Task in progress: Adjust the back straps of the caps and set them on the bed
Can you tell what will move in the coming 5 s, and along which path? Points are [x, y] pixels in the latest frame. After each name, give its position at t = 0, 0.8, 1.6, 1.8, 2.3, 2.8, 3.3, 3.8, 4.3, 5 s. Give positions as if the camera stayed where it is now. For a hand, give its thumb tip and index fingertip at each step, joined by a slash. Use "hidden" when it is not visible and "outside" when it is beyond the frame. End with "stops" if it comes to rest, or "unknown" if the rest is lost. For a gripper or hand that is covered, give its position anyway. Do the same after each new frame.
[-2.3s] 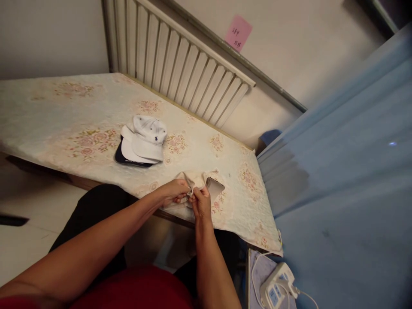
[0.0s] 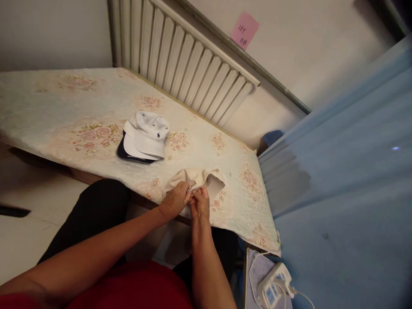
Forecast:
beige baseball cap: [196, 180] [196, 179] [196, 180] [196, 179] [195, 182] [194, 182] [198, 185] [204, 188] [206, 171] [207, 170]
left hand: [189, 192]/[189, 193] [188, 193]/[188, 194] [186, 193]/[187, 194] [187, 193]/[187, 194] [183, 197]/[181, 183] [175, 187]/[181, 177] [179, 177]/[184, 172] [188, 199]/[190, 193] [191, 156]/[203, 155] [187, 163]/[200, 161]
right hand: [193, 190]/[198, 186] [192, 188]/[196, 187] [191, 187]/[195, 185] [193, 187]/[193, 188] [194, 182]/[194, 184] [213, 174]/[216, 175] [220, 178]/[217, 177] [228, 178]/[228, 177] [227, 181]/[230, 176] [225, 184]/[230, 175]

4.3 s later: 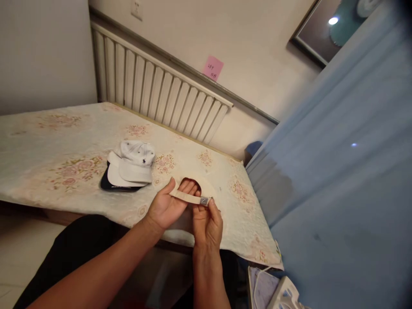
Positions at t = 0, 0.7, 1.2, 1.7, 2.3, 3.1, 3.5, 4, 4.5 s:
beige baseball cap: [191, 191] [192, 190] [190, 190] [187, 191] [189, 199] [186, 195] [185, 194] [188, 192] [193, 193]
left hand: [175, 179]/[187, 176] [172, 185]/[185, 182] [174, 187]/[187, 183] [163, 181]/[175, 173] [189, 194]/[198, 186] [171, 184]/[180, 177] [181, 193]/[188, 184] [178, 190]/[179, 176] [175, 190]/[175, 176]
right hand: [210, 198]/[213, 192] [208, 201]/[213, 192] [208, 201]/[212, 192] [212, 202]/[217, 195] [201, 200]/[201, 192] [209, 201]/[209, 198] [210, 203]/[210, 191] stops

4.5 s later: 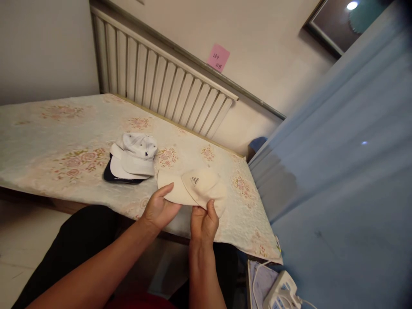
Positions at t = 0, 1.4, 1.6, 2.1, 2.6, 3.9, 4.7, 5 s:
beige baseball cap: [195, 187] [189, 200] [181, 193] [181, 189] [179, 190] [186, 177] stops
left hand: [177, 184]/[177, 169] [176, 186]/[190, 188] [170, 181]/[183, 179] [178, 188]/[184, 182] [169, 181]/[174, 172] [177, 173]/[181, 168] [183, 177]/[189, 173] [180, 174]/[185, 170]
right hand: [212, 196]/[216, 185] [215, 202]/[201, 196] [212, 208]/[199, 203] [190, 212]/[197, 199] [197, 214]/[199, 203] [195, 192]/[197, 187] [193, 181]/[189, 177] [196, 182]/[193, 179]

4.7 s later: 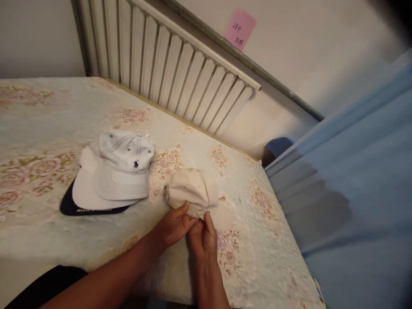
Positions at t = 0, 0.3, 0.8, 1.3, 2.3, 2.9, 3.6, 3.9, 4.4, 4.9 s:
beige baseball cap: [196, 196] [199, 197] [201, 194] [202, 195] [209, 200] [212, 201] [209, 208] [211, 220] stops
left hand: [192, 202]/[200, 194] [187, 197]/[194, 188] [183, 194]/[189, 183] [186, 196]/[189, 183] [190, 201]/[192, 193] [184, 194]/[195, 190] [182, 194]/[191, 193] [182, 201]/[192, 200] [186, 196]/[204, 203] [192, 207]/[201, 199]
right hand: [208, 209]/[200, 200] [212, 210]/[207, 203] [219, 210]/[218, 202] [217, 210]/[217, 201] [213, 214]/[216, 198] [220, 214]/[218, 203] [230, 215]/[224, 205] [222, 230]/[222, 215] [219, 228]/[223, 211] [219, 231]/[223, 211]

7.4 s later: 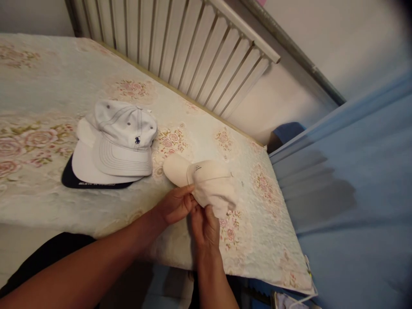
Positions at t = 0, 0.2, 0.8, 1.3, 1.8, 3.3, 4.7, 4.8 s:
beige baseball cap: [205, 182] [202, 181] [203, 184] [207, 189] [202, 206] [202, 204] [205, 207] [205, 207]
left hand: [196, 186]/[204, 178] [193, 182]/[201, 173] [196, 189]/[206, 177] [178, 169]/[195, 173] [190, 179]/[203, 185] [188, 178]/[200, 179] [191, 183]/[198, 179] [192, 185]/[201, 183]
right hand: [214, 202]/[212, 186] [216, 198]/[211, 187] [217, 197]/[218, 185] [229, 199]/[225, 190] [227, 200]/[222, 194] [230, 203]/[226, 198] unknown

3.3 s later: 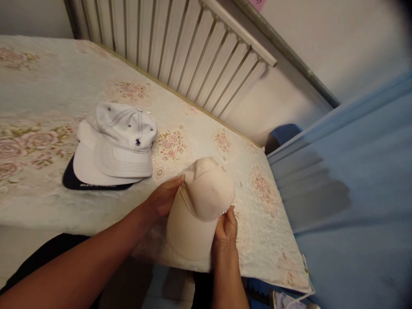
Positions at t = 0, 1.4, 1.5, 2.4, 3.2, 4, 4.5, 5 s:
beige baseball cap: [202, 204] [205, 207] [205, 208] [200, 202] [202, 213] [203, 217] [200, 217] [210, 204]
left hand: [188, 179]/[200, 180] [191, 184]/[198, 180] [192, 186]/[200, 184] [191, 183]/[203, 188] [186, 176]/[197, 174] [181, 167]/[201, 177] [183, 173]/[193, 175] [188, 176]/[203, 182]

